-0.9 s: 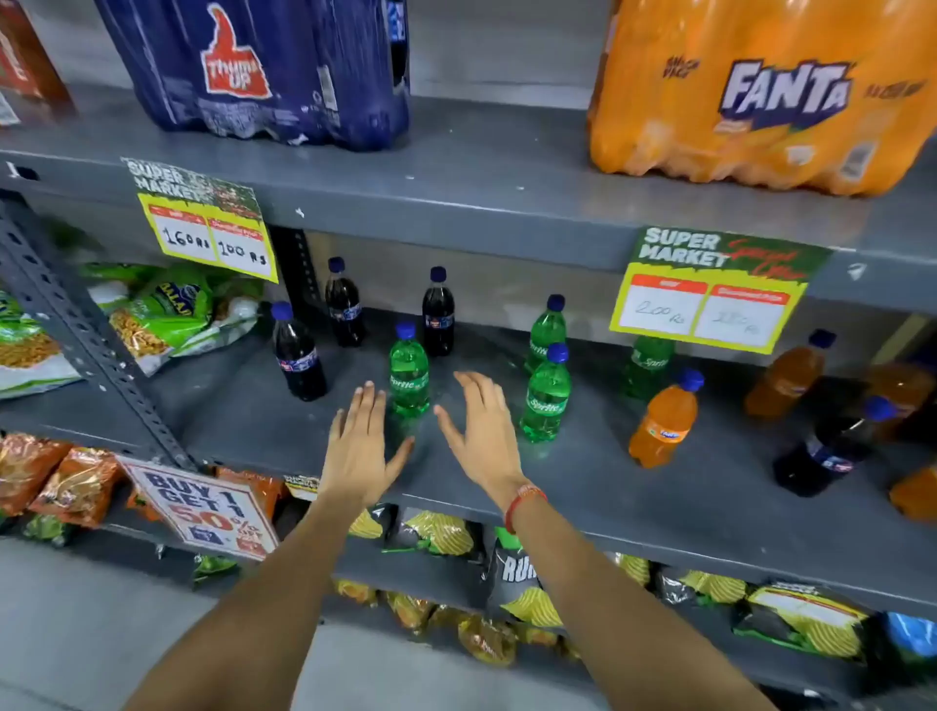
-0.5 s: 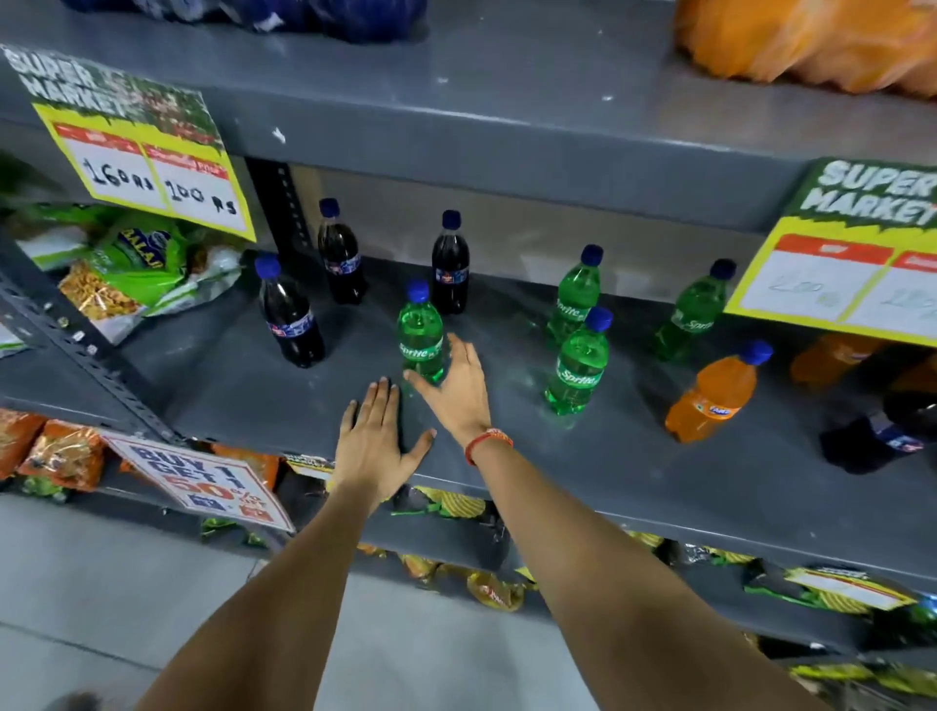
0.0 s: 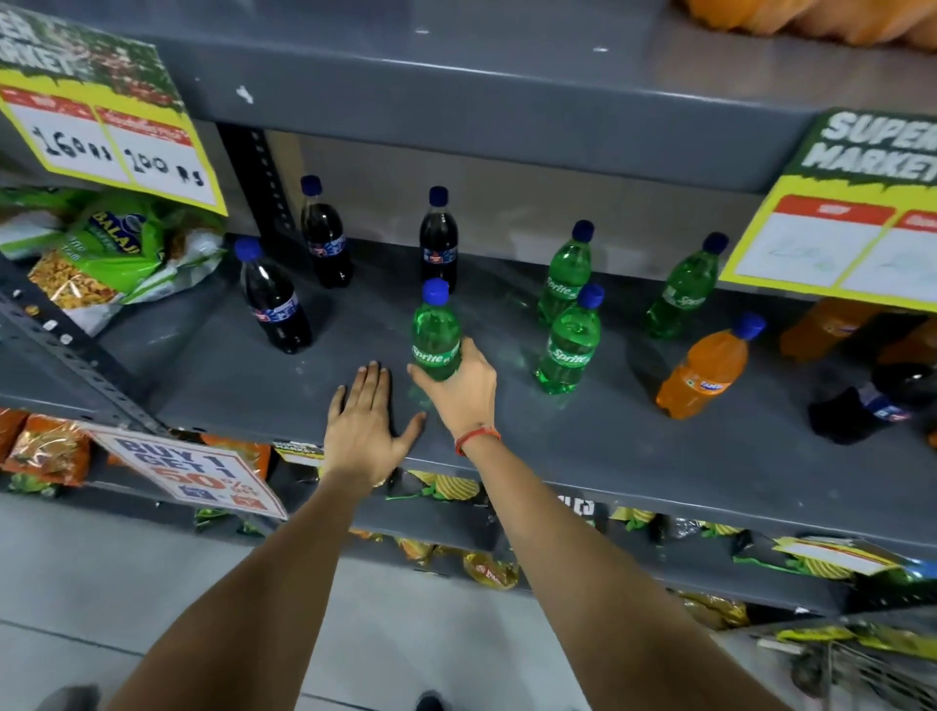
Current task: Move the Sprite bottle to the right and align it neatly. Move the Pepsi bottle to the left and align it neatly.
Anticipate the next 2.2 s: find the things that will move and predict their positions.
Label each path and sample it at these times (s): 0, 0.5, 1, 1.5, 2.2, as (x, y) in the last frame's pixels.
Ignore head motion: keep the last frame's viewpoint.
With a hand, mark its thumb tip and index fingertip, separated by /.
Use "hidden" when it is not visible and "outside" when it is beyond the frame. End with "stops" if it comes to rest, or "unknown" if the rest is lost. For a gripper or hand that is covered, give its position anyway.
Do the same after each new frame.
green Sprite bottle: (435, 334) (644, 382) (659, 391) stops
dark Pepsi bottle: (873, 403) (873, 403) (873, 403) (887, 395) (748, 447)
left hand: (421, 411)/(379, 372) (550, 438)/(521, 400) (624, 487)/(569, 430) (633, 500)/(582, 423) (629, 490)/(576, 418)
right hand: (412, 366)/(444, 356) (603, 406)/(638, 388) (685, 442)/(716, 429) (830, 422)/(881, 413) (700, 471)/(741, 451)

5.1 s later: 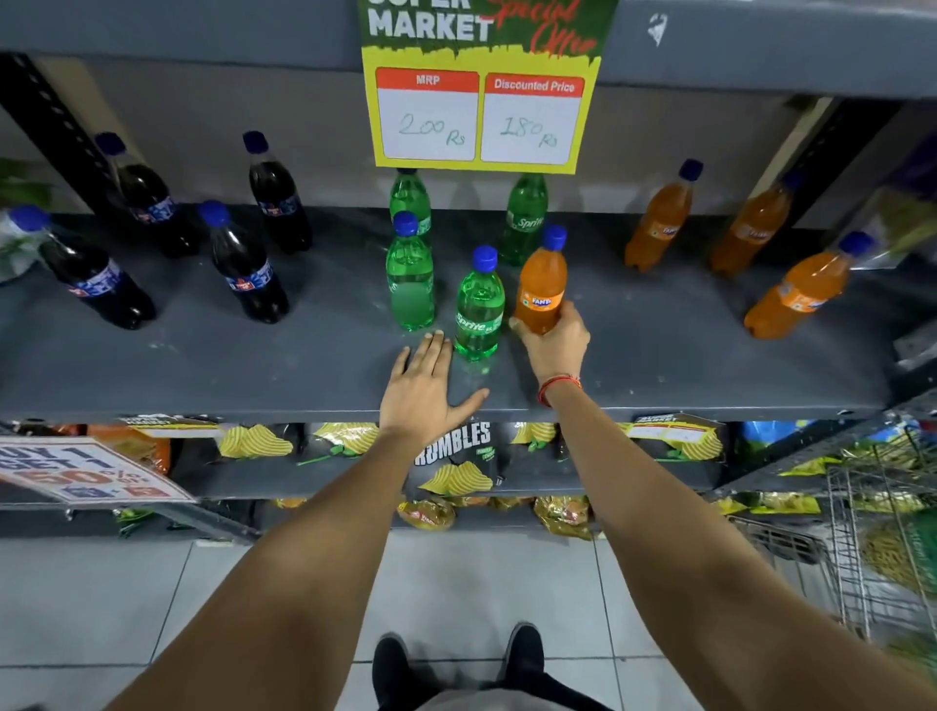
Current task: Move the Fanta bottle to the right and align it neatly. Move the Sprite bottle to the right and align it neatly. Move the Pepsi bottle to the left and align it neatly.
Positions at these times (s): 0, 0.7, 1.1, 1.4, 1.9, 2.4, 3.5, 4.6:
green Sprite bottle: (480, 305) (480, 305) (480, 305) (480, 305) (481, 305) (536, 275) stops
orange Fanta bottle: (540, 286) (690, 282) stops
left hand: (484, 388)/(441, 342) (486, 385)/(438, 357) (486, 382)/(437, 352) (488, 382)/(438, 351) (482, 389)/(440, 352) (486, 386)/(442, 339) (477, 386)/(436, 338) (314, 392)/(277, 372)
right hand: (511, 321)/(541, 313) (650, 316)/(676, 307) (656, 319)/(678, 309) (652, 323)/(704, 318) (451, 341)/(489, 319) (509, 312)/(538, 304) (527, 323)/(563, 314) (332, 331)/(356, 320)

